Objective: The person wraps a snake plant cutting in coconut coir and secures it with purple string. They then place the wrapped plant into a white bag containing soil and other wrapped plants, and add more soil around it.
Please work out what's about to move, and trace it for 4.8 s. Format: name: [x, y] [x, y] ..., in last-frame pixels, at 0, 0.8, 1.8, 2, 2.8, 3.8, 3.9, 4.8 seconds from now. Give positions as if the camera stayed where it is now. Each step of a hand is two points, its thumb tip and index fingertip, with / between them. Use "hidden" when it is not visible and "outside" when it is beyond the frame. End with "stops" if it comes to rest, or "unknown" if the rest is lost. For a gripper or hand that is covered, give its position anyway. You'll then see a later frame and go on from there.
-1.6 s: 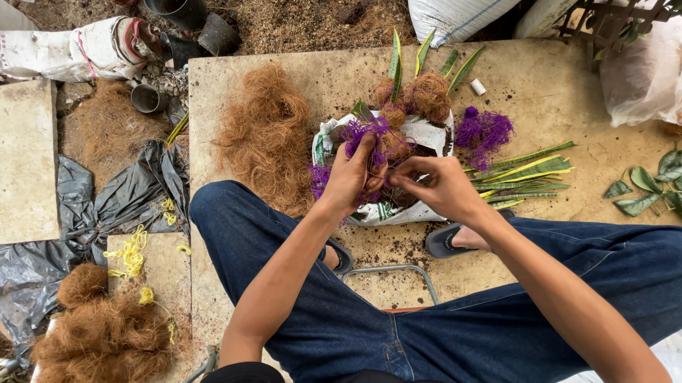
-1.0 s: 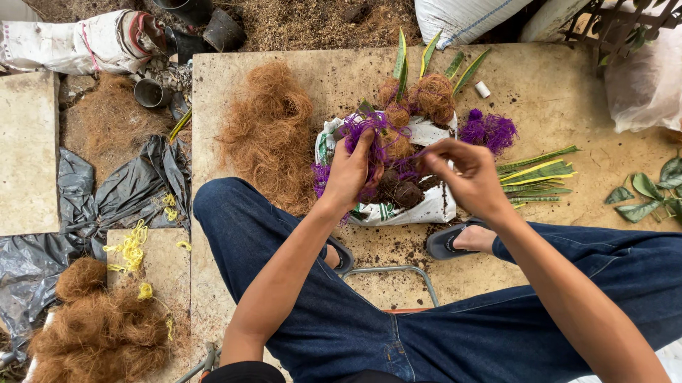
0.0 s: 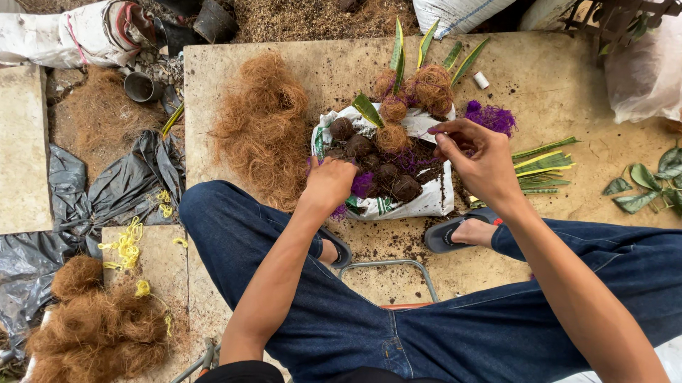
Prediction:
tangled purple string bundle: [352, 189] [323, 176] [327, 181] stops
coir-wrapped snake plant cutting: [391, 136] [391, 136] [391, 139] [393, 141] [392, 121] [372, 103] [369, 102] [415, 140]
strand of purple string: [422, 149] [414, 153] [422, 160] [422, 163] [421, 144] [415, 160] [412, 160] [450, 120]
left hand: [341, 179]/[352, 175] [337, 187]/[339, 183] [407, 148]/[370, 145] [405, 151]/[375, 149] [397, 124]/[371, 118] [371, 103]/[351, 98] [367, 107]/[339, 93] [422, 151]/[390, 109]
right hand: [440, 141]/[434, 132] [431, 153]/[428, 143] [439, 159]/[431, 159] [437, 163]/[429, 162] [437, 131]/[431, 137] [419, 166]/[429, 159] [419, 161]/[429, 152] [463, 118]/[445, 119]

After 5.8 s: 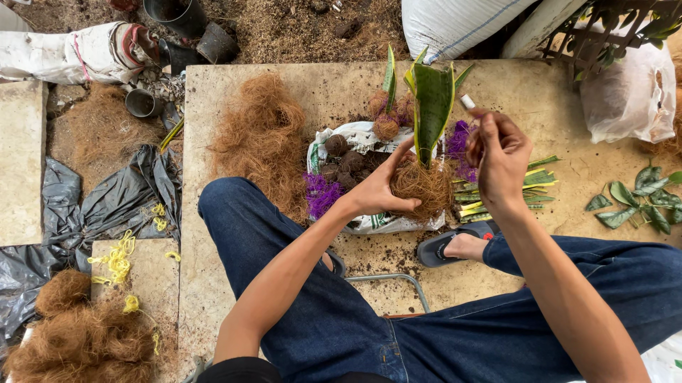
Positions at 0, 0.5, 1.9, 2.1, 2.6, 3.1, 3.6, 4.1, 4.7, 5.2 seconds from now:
coir-wrapped snake plant cutting: [422, 186] [425, 188] [424, 187] [423, 178] [410, 155] [402, 145] [401, 148] stops
strand of purple string: hidden hidden hidden [445, 152] [433, 146] [421, 134] [413, 141] [416, 139] [417, 139] [416, 156]
left hand: [415, 205]/[416, 134] [417, 207]/[419, 134] [422, 212]/[424, 150] [419, 203]/[422, 152] [414, 170]/[401, 133] [393, 146]/[387, 122] [381, 144]/[397, 146] [373, 143]/[401, 141] [380, 148]/[389, 141] [388, 151]/[398, 144]
right hand: [485, 118]/[470, 122] [481, 126]/[474, 126] [456, 171]/[440, 144] [456, 164]/[445, 140] [447, 160]/[447, 140] [448, 157]/[446, 156] [422, 185]/[433, 166] [419, 180]/[437, 165] [444, 173]/[450, 169] [432, 193]/[431, 197]

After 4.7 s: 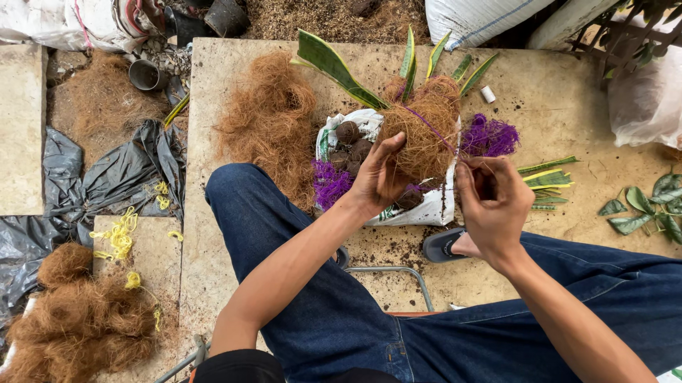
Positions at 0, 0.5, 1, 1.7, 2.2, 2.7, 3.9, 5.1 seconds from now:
coir-wrapped snake plant cutting: [418, 138] [421, 143] [407, 137] [411, 157] [414, 155] [411, 158] [423, 166] [407, 124]
strand of purple string: [437, 133] [434, 150] [387, 135] [456, 155] [466, 174] [464, 161] [455, 151] [399, 133]
left hand: [397, 139]/[405, 132] [405, 143]/[414, 135] [367, 131]/[411, 122] [382, 137]/[427, 140] [389, 147]/[414, 147] [381, 143]/[421, 147] [428, 174]/[410, 139] [384, 131]/[386, 112]
right hand: [462, 170]/[469, 166] [448, 190]/[446, 194] [449, 164]/[445, 161] [470, 149]/[468, 155] [539, 122]/[532, 128] [504, 129]/[499, 131] [472, 141]/[468, 147] [416, 181]/[405, 189]

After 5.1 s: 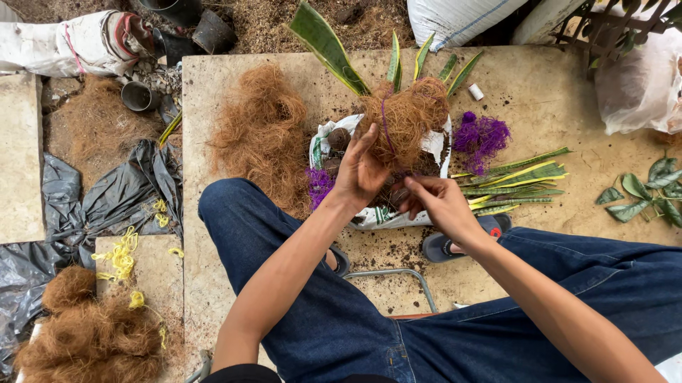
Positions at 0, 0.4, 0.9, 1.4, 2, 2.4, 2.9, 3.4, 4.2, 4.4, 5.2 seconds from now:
coir-wrapped snake plant cutting: [395, 128] [399, 127] [408, 167] [410, 168] [397, 151] [396, 149] [406, 138] [399, 135] [407, 153] [409, 155] [401, 151]
strand of purple string: [388, 136] [378, 119] [401, 149] [423, 159] [412, 152] [394, 155] [397, 135] [397, 128] [407, 145] [420, 153] [422, 144]
left hand: [373, 135]/[374, 116] [364, 130]/[387, 119] [389, 149]/[399, 152] [408, 155]/[394, 136] [399, 143]/[385, 127] [380, 145]/[378, 132] [382, 144]/[378, 130] [365, 130]/[394, 127] [391, 139]/[409, 134] [401, 153]/[398, 124] [417, 161]/[393, 124]
right hand: [408, 183]/[398, 191] [422, 157]/[419, 169] [446, 142]/[449, 157] [462, 137]/[451, 142] [426, 173]/[413, 170] [396, 189]/[382, 185] [401, 186]/[393, 191] [422, 171]/[422, 179] [443, 160]/[440, 170] [448, 163]/[444, 170] [448, 155]/[437, 153]

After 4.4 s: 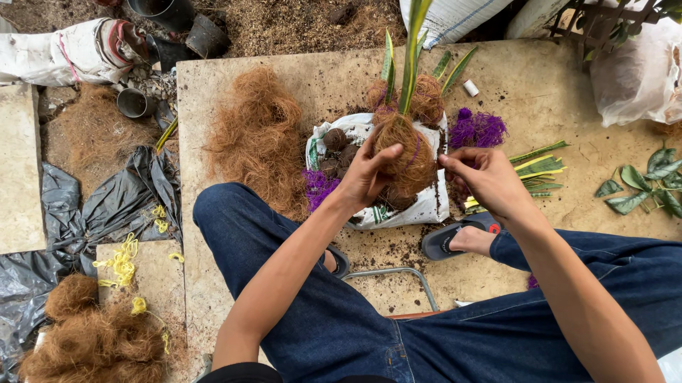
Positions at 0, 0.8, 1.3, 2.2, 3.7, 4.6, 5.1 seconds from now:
coir-wrapped snake plant cutting: [404, 154] [397, 150] [409, 149] [406, 157] [398, 140] [391, 139] [406, 158]
strand of purple string: [416, 151] [417, 142] [405, 144] [406, 156] [392, 139] [374, 141] [394, 156]
left hand: [395, 152]/[393, 123] [413, 160]/[388, 123] [406, 161]/[397, 131] [416, 161]/[409, 140] [369, 134]/[389, 126] [349, 126]/[399, 126] [384, 136]/[412, 138]
right hand: [443, 161]/[440, 168] [443, 153]/[433, 151] [435, 158]/[423, 160] [423, 168]/[414, 166] [403, 176]/[396, 173] [427, 159]/[423, 166] [432, 162]/[432, 177]

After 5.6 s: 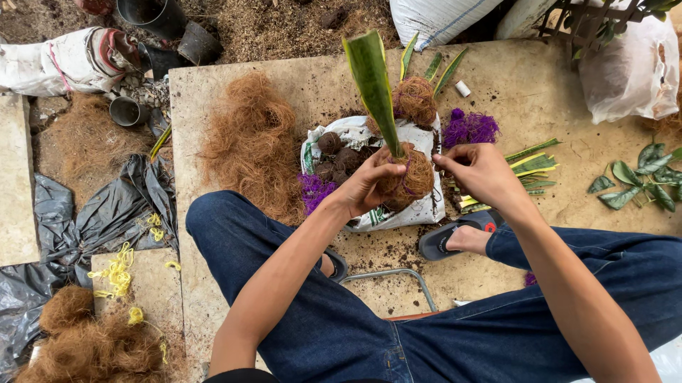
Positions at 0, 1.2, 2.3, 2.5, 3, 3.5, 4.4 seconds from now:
coir-wrapped snake plant cutting: [404, 174] [405, 168] [401, 167] [395, 161] [402, 165] [405, 159] [401, 156]
strand of purple string: [406, 183] [411, 161] [418, 159] [407, 155] [394, 161] [399, 153] [394, 149]
left hand: [403, 171]/[410, 148] [414, 169]/[394, 142] [409, 169]/[389, 138] [406, 169]/[391, 140] [410, 171]/[397, 143] [417, 169]/[403, 138] [409, 170]/[396, 136]
right hand: [437, 158]/[443, 168] [427, 151]/[435, 150] [434, 147]/[430, 151] [427, 160]/[430, 158] [428, 159]/[429, 160] [441, 153]/[435, 153] [444, 145]/[451, 127]

